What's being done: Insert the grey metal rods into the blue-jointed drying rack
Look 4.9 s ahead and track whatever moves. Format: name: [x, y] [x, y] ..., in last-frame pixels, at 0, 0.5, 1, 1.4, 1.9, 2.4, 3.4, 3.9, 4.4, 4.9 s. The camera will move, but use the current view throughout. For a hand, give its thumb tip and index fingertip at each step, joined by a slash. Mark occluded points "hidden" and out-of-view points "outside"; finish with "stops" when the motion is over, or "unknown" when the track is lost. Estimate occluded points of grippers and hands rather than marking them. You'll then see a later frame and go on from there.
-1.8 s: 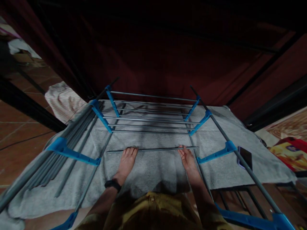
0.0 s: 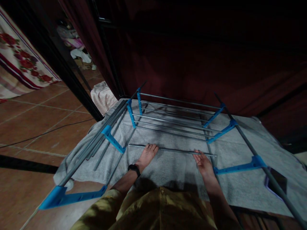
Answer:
grey metal rod: [172, 150] [169, 146] [170, 144] [172, 146] [176, 144] [180, 140] [165, 117] [169, 141] [166, 140] [166, 141]
left hand: [153, 151]/[157, 150] [157, 149]/[158, 147] [158, 148]/[158, 145] [160, 150]/[160, 147] [163, 150]/[163, 146] [170, 146]/[169, 144] [161, 131]/[159, 125] [157, 133]/[156, 133] [148, 133]/[146, 134] [145, 136]/[144, 134]
right hand: [200, 153]/[201, 153] [205, 146]/[206, 147] [217, 145]/[216, 144] [219, 145]/[217, 145] [211, 138]/[210, 138] [191, 137]/[189, 135] [178, 135]/[173, 126] [178, 148]/[174, 143] [201, 152]/[199, 150] [209, 151]/[210, 150]

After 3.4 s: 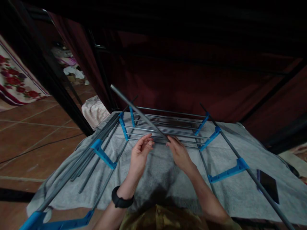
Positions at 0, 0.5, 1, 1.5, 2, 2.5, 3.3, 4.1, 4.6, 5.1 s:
grey metal rod: [156, 128] [162, 151] stops
left hand: [152, 142]/[150, 136] [149, 145]/[148, 144] [141, 145]/[139, 146] [138, 148]/[137, 147] [131, 146]/[131, 146] [129, 145]/[128, 147] [131, 144]/[129, 149] [137, 144]/[136, 144] [140, 145]/[137, 144] [140, 144]/[138, 146]
right hand: [169, 144]/[164, 137] [172, 158]/[167, 153] [194, 161]/[193, 158] [201, 158]/[202, 158] [206, 158]/[204, 160] [206, 159]/[206, 159] [200, 159]/[202, 158] [199, 159]/[200, 160] [197, 161]/[198, 160] [197, 161]/[198, 160]

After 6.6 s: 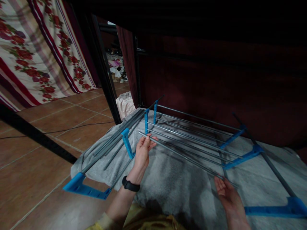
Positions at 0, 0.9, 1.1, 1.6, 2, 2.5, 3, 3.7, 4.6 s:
grey metal rod: [180, 156] [182, 155] [183, 154] [186, 153] [184, 152] [181, 152] [176, 148] [183, 156] [187, 151]
left hand: [150, 136]/[151, 136] [153, 138]/[151, 137] [154, 141]/[152, 140] [152, 146]/[152, 143] [152, 146]/[152, 143] [159, 141]/[157, 140] [156, 134]/[156, 133] [143, 140]/[139, 134] [154, 148]/[155, 146]
right hand: [223, 180]/[224, 178] [231, 181]/[234, 179] [234, 175]/[235, 175] [247, 169]/[248, 168] [237, 167]/[240, 167] [226, 174]/[231, 175] [220, 178]/[224, 177] [225, 171]/[228, 173] [237, 158]/[239, 159]

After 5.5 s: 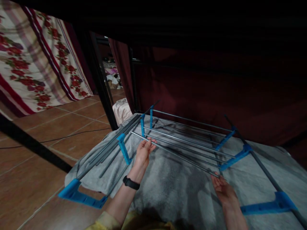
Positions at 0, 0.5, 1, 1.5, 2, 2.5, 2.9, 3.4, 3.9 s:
grey metal rod: [173, 153] [174, 154] [172, 153] [174, 153] [177, 153] [182, 153] [180, 154] [179, 159] [164, 148]
left hand: [152, 140]/[151, 140] [149, 136]/[148, 135] [153, 138]/[150, 137] [153, 140]/[151, 139] [149, 145]/[147, 145] [147, 150]/[148, 147] [147, 149]/[147, 148] [158, 147]/[157, 147] [168, 149]/[166, 148]
right hand: [218, 178]/[221, 177] [217, 185]/[223, 183] [217, 185]/[222, 184] [221, 180]/[224, 179] [222, 166]/[224, 167] [220, 159]/[221, 158] [220, 160]/[220, 163] [214, 177]/[218, 177] [203, 176]/[205, 176]

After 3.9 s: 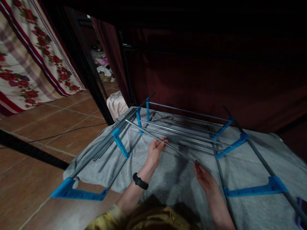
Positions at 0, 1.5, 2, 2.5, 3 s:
grey metal rod: [161, 140] [182, 144] [179, 153] [178, 153] [175, 152]
left hand: [165, 141]/[163, 140] [170, 152]/[174, 150] [169, 155]/[174, 153] [159, 151]/[160, 149] [153, 148]/[154, 147]
right hand: [199, 164]/[202, 164] [204, 152]/[203, 148] [212, 158]/[213, 159] [211, 160]/[211, 161] [214, 164]/[214, 164]

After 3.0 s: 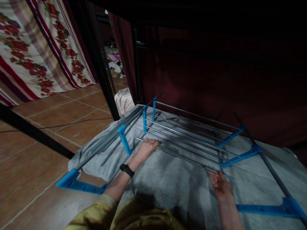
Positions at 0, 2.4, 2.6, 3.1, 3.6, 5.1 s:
grey metal rod: [178, 155] [183, 147] [181, 147] [176, 149] stops
left hand: [156, 148]/[158, 147] [142, 141]/[139, 138] [142, 139]/[139, 136] [144, 134]/[143, 133] [150, 130]/[148, 127] [155, 132]/[153, 133]
right hand: [218, 173]/[219, 173] [234, 156]/[239, 157] [232, 157]/[237, 162] [222, 170]/[229, 176] [218, 173]/[223, 174] [218, 171]/[221, 171]

